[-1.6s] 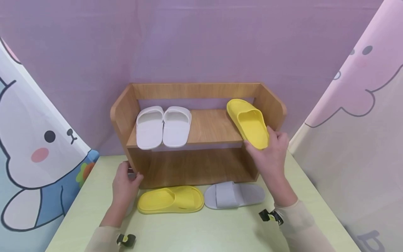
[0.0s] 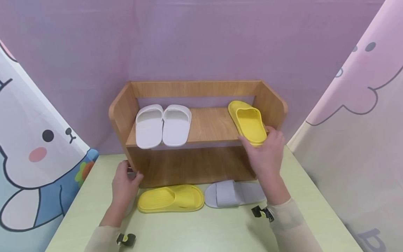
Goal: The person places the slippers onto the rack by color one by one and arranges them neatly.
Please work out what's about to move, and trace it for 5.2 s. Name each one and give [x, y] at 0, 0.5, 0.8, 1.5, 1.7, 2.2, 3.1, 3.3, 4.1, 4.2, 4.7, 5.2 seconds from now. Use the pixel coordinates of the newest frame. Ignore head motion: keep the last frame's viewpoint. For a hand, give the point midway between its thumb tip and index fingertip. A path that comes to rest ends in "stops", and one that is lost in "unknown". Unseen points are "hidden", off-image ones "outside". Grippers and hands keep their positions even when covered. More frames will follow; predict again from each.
left hand: [135, 168] [135, 168] [135, 168] [134, 168] [134, 168] [134, 168] [131, 171] [133, 175] [158, 198] [157, 199] [157, 202] [159, 204]
right hand: [252, 133] [261, 139] [265, 143] [271, 154] [268, 157] [260, 160] stops

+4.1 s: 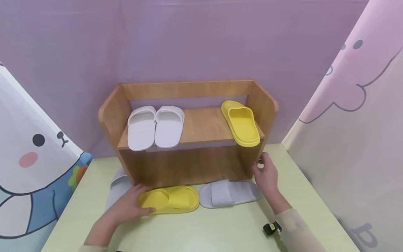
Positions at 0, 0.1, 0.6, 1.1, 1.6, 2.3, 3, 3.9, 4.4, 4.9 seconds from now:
yellow slipper: [166, 200] [167, 200] [168, 201] [170, 202] [171, 194] [181, 181] [189, 172] [191, 138] [193, 125] [196, 122]
left hand: [152, 199] [152, 201] [151, 204] [154, 205] [154, 198] [162, 192] [169, 185] [171, 153] [179, 138] [186, 130]

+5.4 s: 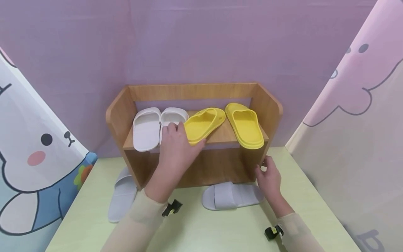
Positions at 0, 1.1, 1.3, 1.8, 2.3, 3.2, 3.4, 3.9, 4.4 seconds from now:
yellow slipper: [203, 125] [208, 126] [211, 125] [213, 125] [217, 125] stops
left hand: [191, 134] [202, 141] [206, 141] [212, 141] [220, 143] [222, 141] [221, 141] [215, 143] [199, 153]

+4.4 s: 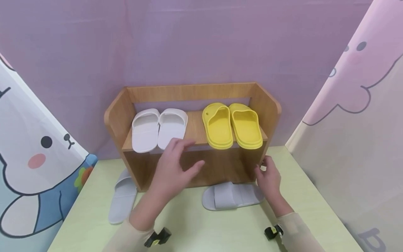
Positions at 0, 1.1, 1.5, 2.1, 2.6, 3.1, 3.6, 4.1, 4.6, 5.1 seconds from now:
gray slipper: [123, 197] [123, 197] [123, 197] [123, 197] [123, 197] [123, 197] [125, 195] [125, 188] [118, 173] [109, 165]
left hand: [198, 153] [146, 183] [135, 185] [118, 188] [117, 194] [118, 198] [122, 200] [120, 200] [110, 188] [102, 180]

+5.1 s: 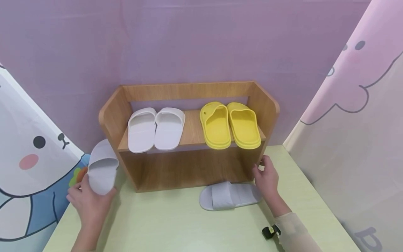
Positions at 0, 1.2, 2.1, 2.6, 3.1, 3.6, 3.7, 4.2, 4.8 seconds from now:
gray slipper: [103, 167] [84, 152] [81, 148] [113, 150] [143, 159] [171, 167] [174, 170] [180, 175] [179, 176]
left hand: [98, 181] [84, 172] [82, 172] [110, 172] [132, 180] [153, 185] [155, 186] [161, 190] [163, 191]

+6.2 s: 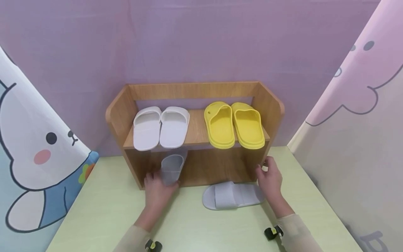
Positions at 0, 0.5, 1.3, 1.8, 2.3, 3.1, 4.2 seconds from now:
left hand: [168, 179] [169, 181] [172, 185] [172, 185] [165, 181] [130, 174] [134, 170]

